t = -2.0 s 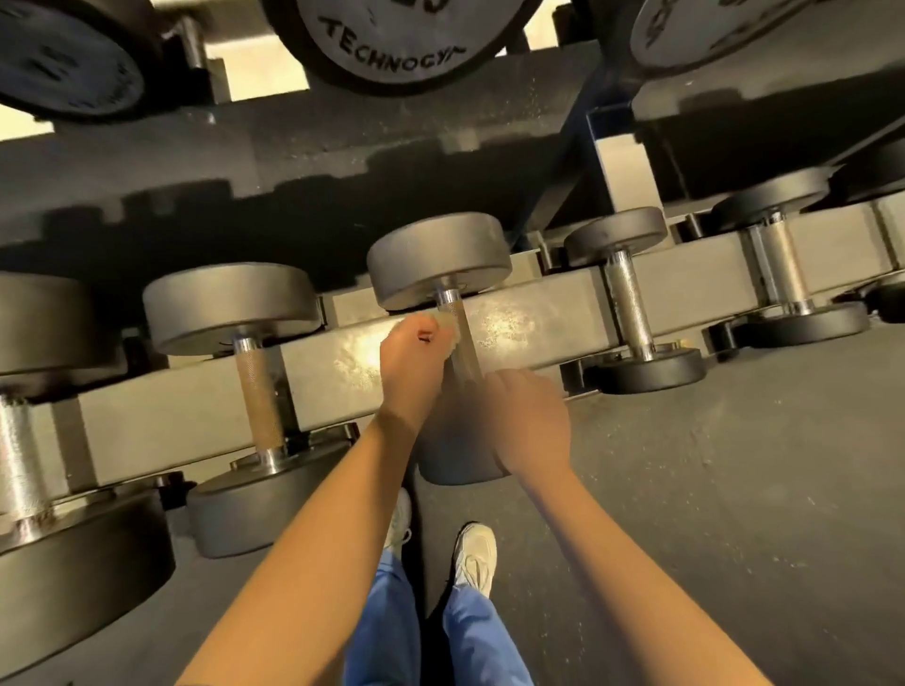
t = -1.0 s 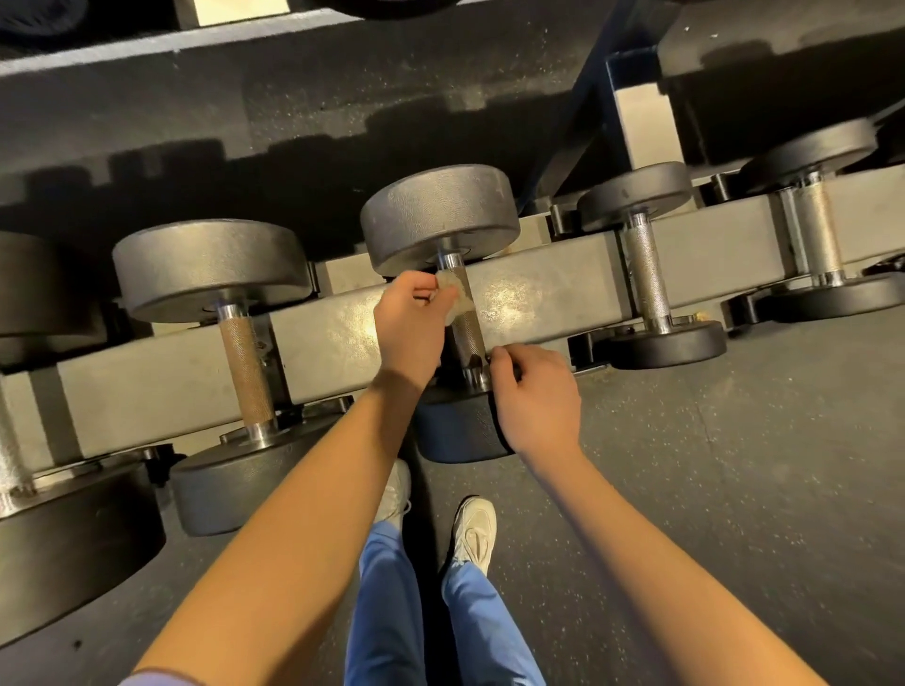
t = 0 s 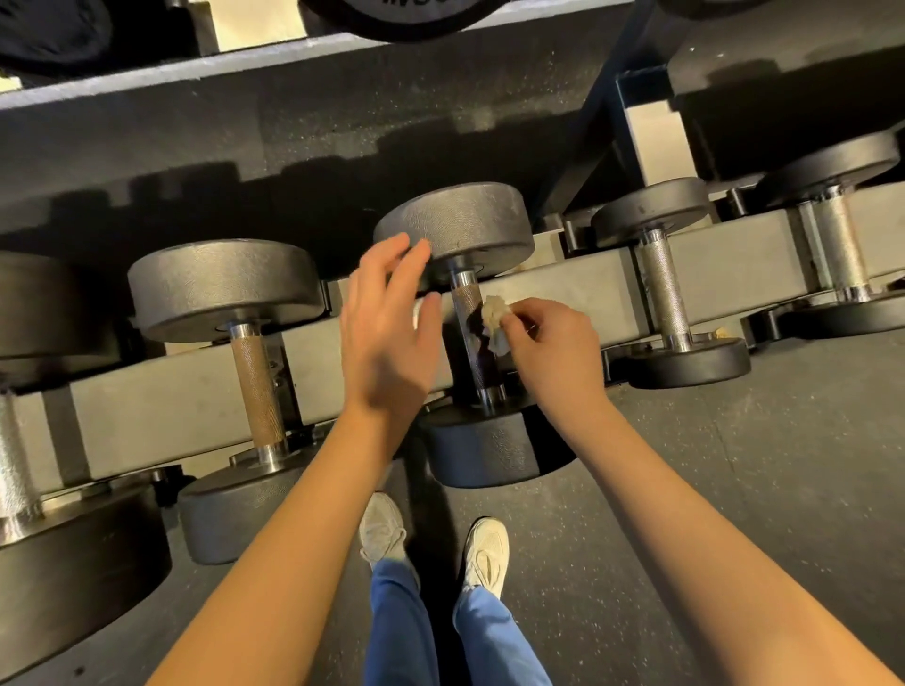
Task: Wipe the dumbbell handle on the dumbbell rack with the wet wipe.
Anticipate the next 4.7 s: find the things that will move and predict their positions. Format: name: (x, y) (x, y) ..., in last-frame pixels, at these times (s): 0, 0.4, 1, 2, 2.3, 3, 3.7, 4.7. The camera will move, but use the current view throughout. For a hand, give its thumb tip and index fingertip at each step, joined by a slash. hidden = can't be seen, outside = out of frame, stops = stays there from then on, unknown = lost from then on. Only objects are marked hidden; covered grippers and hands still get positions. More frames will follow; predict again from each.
crumpled wet wipe: (493, 322) (470, 303) (470, 286) (473, 356) (368, 388) (269, 397) (264, 391) (258, 405)
left hand: (431, 293)/(420, 247) (421, 297)/(413, 240) (418, 295)/(413, 232) (372, 350)/(368, 309) (263, 396)/(262, 362) (196, 425)/(205, 402) (192, 428)/(200, 400) (206, 424)/(217, 397)
right hand: (505, 314)/(501, 315) (474, 302)/(481, 308) (478, 282)/(480, 299) (474, 351)/(481, 344) (367, 380)/(374, 366) (268, 384)/(268, 389) (258, 385)/(266, 391) (254, 394)/(260, 405)

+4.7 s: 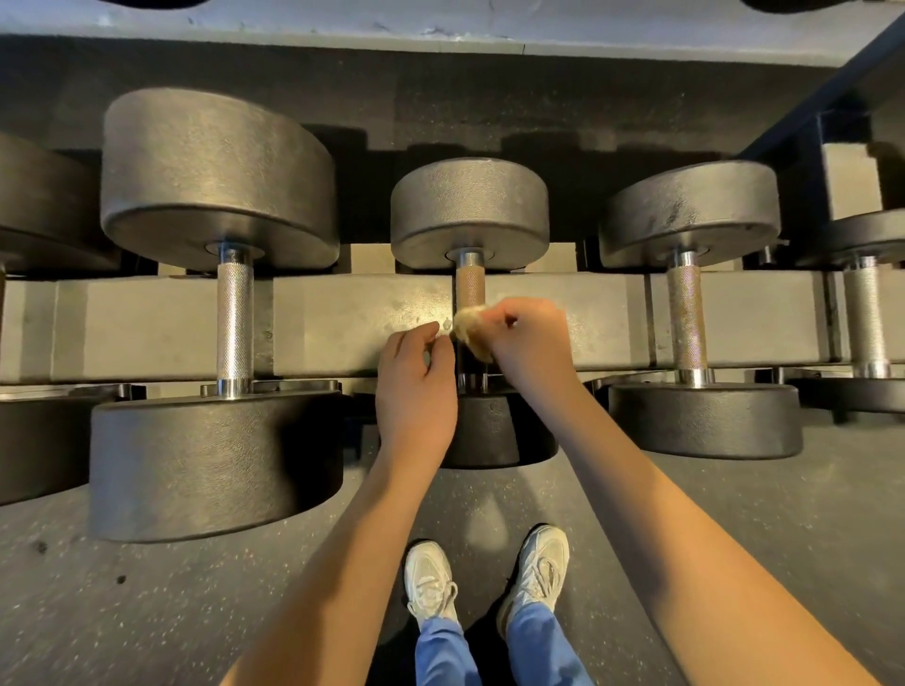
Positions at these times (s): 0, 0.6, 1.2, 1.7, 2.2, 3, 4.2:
crumpled wet wipe: (471, 331) (461, 284) (471, 285) (470, 278) (472, 301) (470, 275) (475, 358)
left hand: (438, 334)/(438, 314) (444, 264)/(447, 266) (467, 280)/(464, 278) (466, 266)/(461, 270) (470, 290)/(462, 295) (462, 276)/(459, 280) (483, 347)/(482, 349)
right hand: (471, 320)/(471, 332) (493, 324)/(503, 302) (512, 337)/(508, 330) (516, 340)/(505, 334) (519, 342)/(502, 339) (514, 353)/(491, 356) (497, 348)/(483, 333)

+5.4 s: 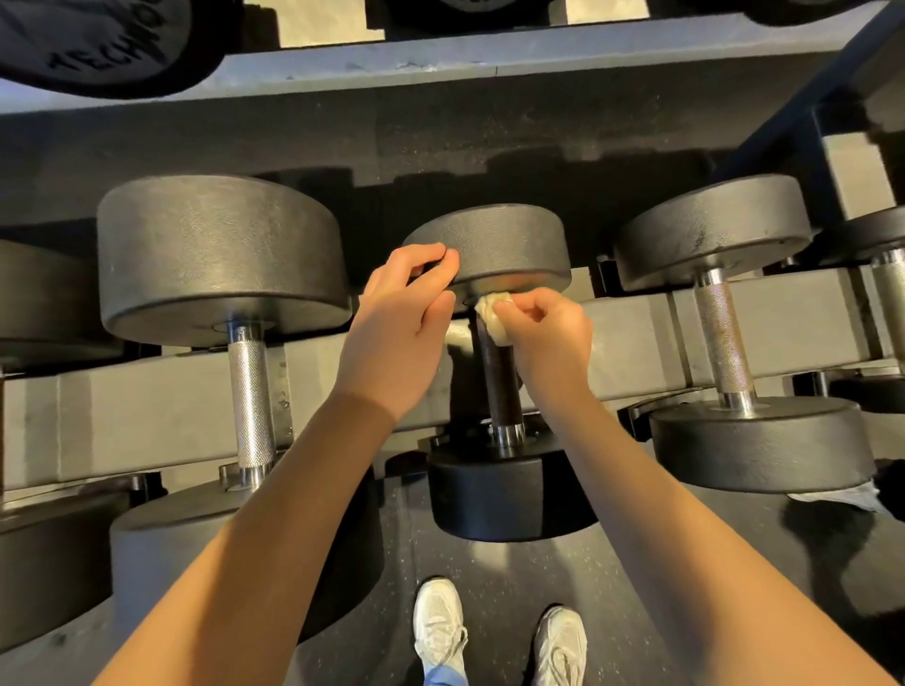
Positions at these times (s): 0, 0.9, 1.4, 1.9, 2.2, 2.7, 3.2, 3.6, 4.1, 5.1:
crumpled wet wipe: (493, 317) (491, 325) (499, 406) (341, 429) (270, 438) (242, 466) (275, 400) (262, 460) (262, 361) (254, 380)
left hand: (436, 287)/(447, 245) (447, 294)/(450, 240) (416, 349)/(416, 294) (168, 432)/(173, 399) (134, 442)/(155, 458) (128, 445)/(158, 430) (152, 439)/(183, 422) (134, 443)/(172, 432) (132, 445)/(152, 454) (126, 446)/(137, 452)
right hand: (500, 298)/(500, 313) (500, 311)/(505, 323) (513, 399)/(514, 406) (349, 410)/(345, 395) (275, 413)/(274, 408) (223, 444)/(263, 449) (278, 382)/(275, 374) (243, 463)/(271, 450) (266, 356)/(259, 344) (243, 378)/(257, 355)

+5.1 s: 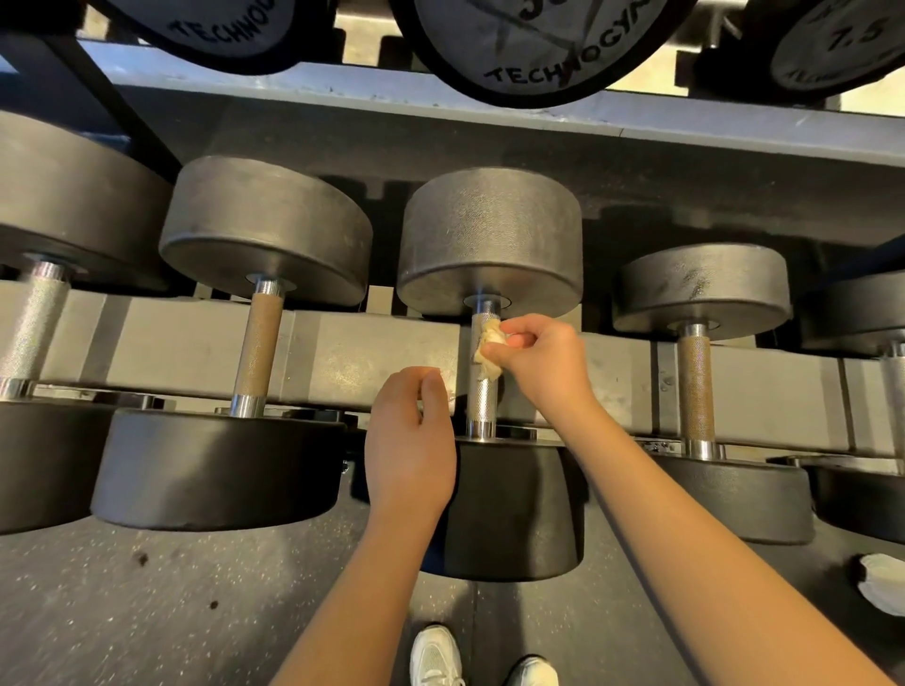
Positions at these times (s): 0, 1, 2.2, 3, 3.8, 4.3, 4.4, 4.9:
crumpled wet wipe: (489, 347) (487, 329) (482, 369) (488, 411) (469, 338) (481, 328) (479, 332) (481, 320)
left hand: (433, 371)/(455, 376) (429, 374)/(449, 377) (432, 390)/(451, 377) (432, 393)/(453, 384) (473, 323)/(472, 314) (482, 314)/(479, 317) (482, 316)/(477, 322) (484, 310)/(481, 326)
right hand: (484, 343)/(494, 326) (486, 315)/(490, 325) (481, 362)/(490, 366) (480, 407)/(489, 401) (533, 372)/(515, 372) (551, 382)/(524, 395) (551, 383)/(525, 394) (507, 387)/(514, 366)

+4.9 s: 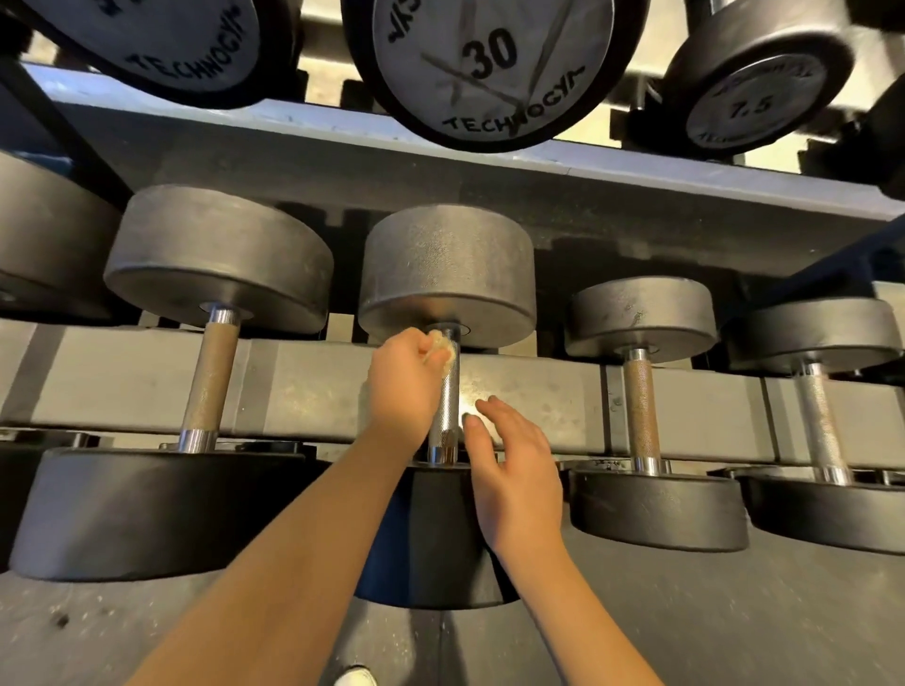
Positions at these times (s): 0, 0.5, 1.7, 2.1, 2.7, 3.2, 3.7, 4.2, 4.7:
crumpled wet wipe: (441, 348) (441, 355) (437, 370) (435, 422) (438, 404) (451, 389) (443, 441) (306, 394) (207, 352)
left hand: (444, 338)/(442, 353) (443, 342)/(437, 359) (437, 356)/(435, 362) (439, 404)/(425, 414) (440, 395)/(437, 400) (449, 377)/(436, 382) (451, 445)/(444, 437) (311, 375)/(306, 377) (197, 329)/(191, 342)
right hand: (467, 414)/(473, 392) (482, 412)/(475, 401) (491, 427)/(475, 455) (494, 426)/(489, 472) (494, 429)/(479, 465) (495, 428)/(492, 474) (495, 428)/(490, 475) (461, 424)/(447, 471) (188, 402)/(217, 394)

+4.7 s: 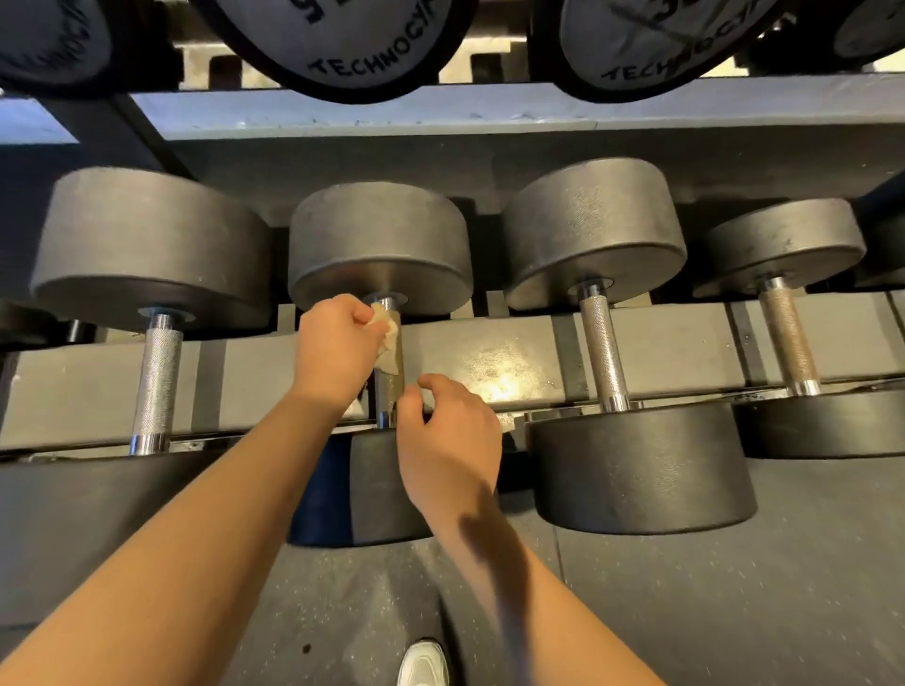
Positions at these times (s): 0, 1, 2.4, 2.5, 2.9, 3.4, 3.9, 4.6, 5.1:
crumpled wet wipe: (383, 339) (381, 350) (381, 397) (385, 391) (415, 349) (397, 321) (397, 338) (391, 338) (390, 346)
left hand: (372, 319)/(367, 333) (373, 331)/(369, 342) (381, 385)/(372, 386) (387, 378)/(386, 371) (349, 283)/(356, 269) (337, 287)/(329, 227) (333, 290)/(330, 234) (331, 294)/(328, 227) (331, 293)/(327, 224)
right hand: (408, 381)/(411, 374) (416, 392)/(399, 403) (412, 392)/(399, 393) (404, 383)/(404, 365) (417, 338)/(423, 332) (394, 313)/(396, 312) (387, 336)/(396, 338) (381, 329)/(395, 350) (384, 345)/(394, 370)

